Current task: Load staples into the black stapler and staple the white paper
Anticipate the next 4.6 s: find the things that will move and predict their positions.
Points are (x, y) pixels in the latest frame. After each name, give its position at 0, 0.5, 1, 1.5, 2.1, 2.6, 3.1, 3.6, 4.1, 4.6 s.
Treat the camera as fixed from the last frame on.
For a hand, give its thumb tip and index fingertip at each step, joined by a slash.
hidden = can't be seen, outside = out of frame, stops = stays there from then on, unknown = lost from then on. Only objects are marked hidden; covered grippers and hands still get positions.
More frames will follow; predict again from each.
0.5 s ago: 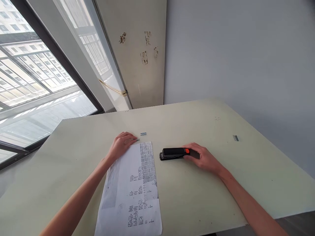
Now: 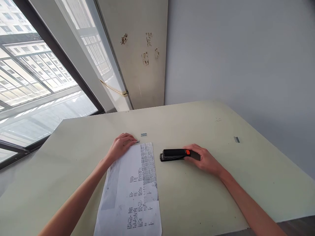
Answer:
silver staple strip: (138, 141) (138, 142) (136, 138) (148, 185) (148, 185) (148, 185) (148, 185) (147, 186) (152, 164) (158, 157)
left hand: (153, 138)/(153, 139) (153, 139)/(153, 137) (152, 137)/(152, 135) (163, 142)/(168, 153) (180, 156)/(178, 152) (174, 156)/(172, 154) (166, 163)/(165, 159) (167, 185)/(161, 185) (166, 163)/(165, 161) (170, 156)/(172, 156)
right hand: (201, 154)/(198, 149) (202, 154)/(198, 149) (206, 146)/(198, 149) (205, 146)/(198, 148) (204, 146)/(198, 147) (200, 153)/(197, 147) stops

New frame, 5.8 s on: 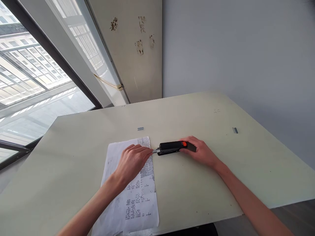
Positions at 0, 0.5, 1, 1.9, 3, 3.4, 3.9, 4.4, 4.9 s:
black stapler with orange button: (176, 146) (175, 146) (176, 147) (176, 146) (176, 147) (175, 154) (177, 163) (179, 169) (175, 169)
white printed paper: (128, 184) (128, 184) (128, 184) (128, 184) (128, 184) (123, 188) (121, 192) (137, 183) (137, 187)
left hand: (169, 149)/(169, 149) (165, 150)/(168, 149) (165, 149)/(169, 150) (164, 152)/(166, 152) (173, 146)/(166, 145) (146, 141)/(144, 137) (146, 141)/(144, 143) (152, 137)/(150, 139) (162, 172)/(166, 166)
right hand: (197, 146)/(195, 141) (197, 146)/(194, 140) (197, 146)/(195, 141) (197, 145)/(195, 140) (197, 145)/(195, 140) (198, 150)/(195, 145) (201, 160)/(197, 154) (201, 167)/(197, 159) (203, 151)/(198, 144)

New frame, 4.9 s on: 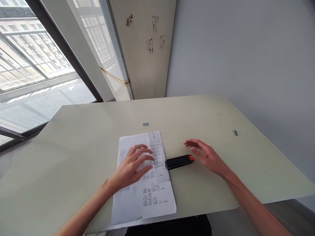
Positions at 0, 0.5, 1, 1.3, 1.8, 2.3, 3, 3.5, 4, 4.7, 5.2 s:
black stapler with orange button: (180, 161) (171, 166) (168, 168) (168, 169) (171, 169) (173, 170) (172, 171) (196, 162) (171, 171) (174, 170) (196, 164)
left hand: (167, 163)/(170, 158) (180, 191)/(186, 170) (181, 189)/(187, 170) (181, 189)/(186, 170) (181, 189)/(186, 171) (181, 190)/(187, 171) (182, 190)/(187, 171) (182, 189)/(188, 170) (181, 188)/(187, 171) (182, 189)/(188, 172) (183, 188)/(187, 175)
right hand: (207, 146)/(201, 140) (178, 148)/(175, 140) (176, 150)/(175, 141) (174, 151)/(174, 142) (177, 150)/(174, 143) (179, 150)/(175, 144) (177, 150)/(175, 143) (177, 152)/(173, 142) (178, 150)/(173, 140) (179, 148)/(176, 141) (176, 153)/(172, 141)

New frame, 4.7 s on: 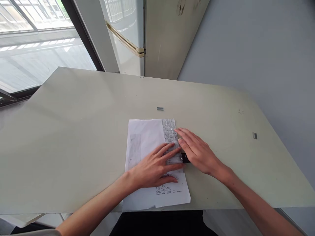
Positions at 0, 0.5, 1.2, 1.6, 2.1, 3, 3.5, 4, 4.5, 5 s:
black stapler with orange button: (186, 158) (211, 156) (192, 158) (215, 156) (242, 148) (201, 123) (185, 125) (186, 125) (187, 126) (184, 132)
white printed paper: (155, 161) (156, 160) (143, 165) (151, 162) (217, 145) (238, 136) stops
silver staple strip: hidden hidden hidden hidden hidden hidden hidden (163, 125) (166, 121) (166, 133)
left hand: (195, 178)/(202, 163) (196, 178)/(199, 165) (174, 173)/(183, 159) (148, 171)/(156, 150) (204, 148)/(213, 140) (188, 119)/(187, 122) (181, 117)/(181, 116) (176, 114)/(177, 114) (172, 109)/(174, 111) (176, 115)/(183, 118)
right hand: (197, 137)/(191, 128) (190, 141)/(186, 128) (210, 159)/(206, 150) (232, 160)/(230, 153) (261, 157)/(256, 152) (217, 129)/(216, 123) (204, 123)/(199, 120) (215, 117)/(207, 116) (203, 128)/(202, 123) (201, 137)/(194, 138)

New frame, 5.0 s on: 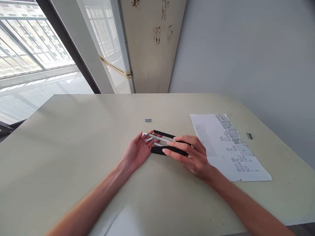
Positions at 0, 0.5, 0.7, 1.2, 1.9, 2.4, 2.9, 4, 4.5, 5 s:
black stapler with orange button: (167, 144) (175, 134) (174, 134) (170, 123) (160, 109) (160, 109) (160, 109) (160, 109) (160, 109) (159, 114)
white printed paper: (227, 145) (227, 145) (227, 145) (227, 145) (227, 145) (227, 145) (227, 145) (188, 171) (144, 174) (136, 170)
silver staple strip: (154, 148) (154, 164) (154, 164) (154, 164) (154, 164) (231, 134) (258, 138) stops
left hand: (162, 127)/(170, 130) (165, 132)/(167, 123) (171, 138)/(175, 127) (173, 144)/(176, 140) (159, 126)/(161, 130) (163, 125)/(162, 129) (164, 125)/(161, 130) (175, 142)/(177, 131) (162, 146)/(168, 133) (156, 144)/(164, 134)
right hand: (189, 148)/(179, 150) (197, 137)/(192, 132) (195, 138)/(191, 132) (186, 124)/(189, 118) (169, 165)/(167, 153) (251, 140)/(253, 133) (265, 147)/(269, 136) (218, 200)/(222, 175) (193, 170)/(192, 152) (177, 115)/(182, 110)

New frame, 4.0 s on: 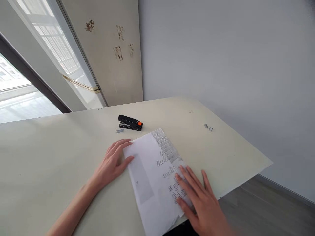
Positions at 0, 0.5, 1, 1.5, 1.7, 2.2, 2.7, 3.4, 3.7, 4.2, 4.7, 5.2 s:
black stapler with orange button: (130, 123) (130, 123) (131, 128) (148, 132) (155, 137) (158, 148) (158, 146) (159, 148) (158, 148) (158, 149) (161, 149) (161, 149)
white printed paper: (157, 177) (112, 195) (102, 194) (101, 196) stops
left hand: (147, 153)/(149, 142) (135, 160)/(141, 146) (129, 160)/(137, 148) (136, 162)/(138, 148) (134, 161)/(138, 145) (133, 141)/(134, 138) (138, 124)/(138, 129) (141, 134)/(132, 143) (154, 146)/(150, 148) (161, 150)/(160, 149) (148, 150)/(146, 149) (133, 148)/(135, 144)
right hand: (193, 196)/(191, 171) (167, 175)/(164, 158) (149, 126)/(154, 121) (166, 129)/(170, 128) (173, 135)/(176, 133) (176, 145)/(176, 141) (177, 145)/(176, 140) (179, 140)/(177, 140) (182, 133)/(176, 138) (181, 135)/(176, 140) (179, 146)/(178, 142) (179, 145)/(178, 142)

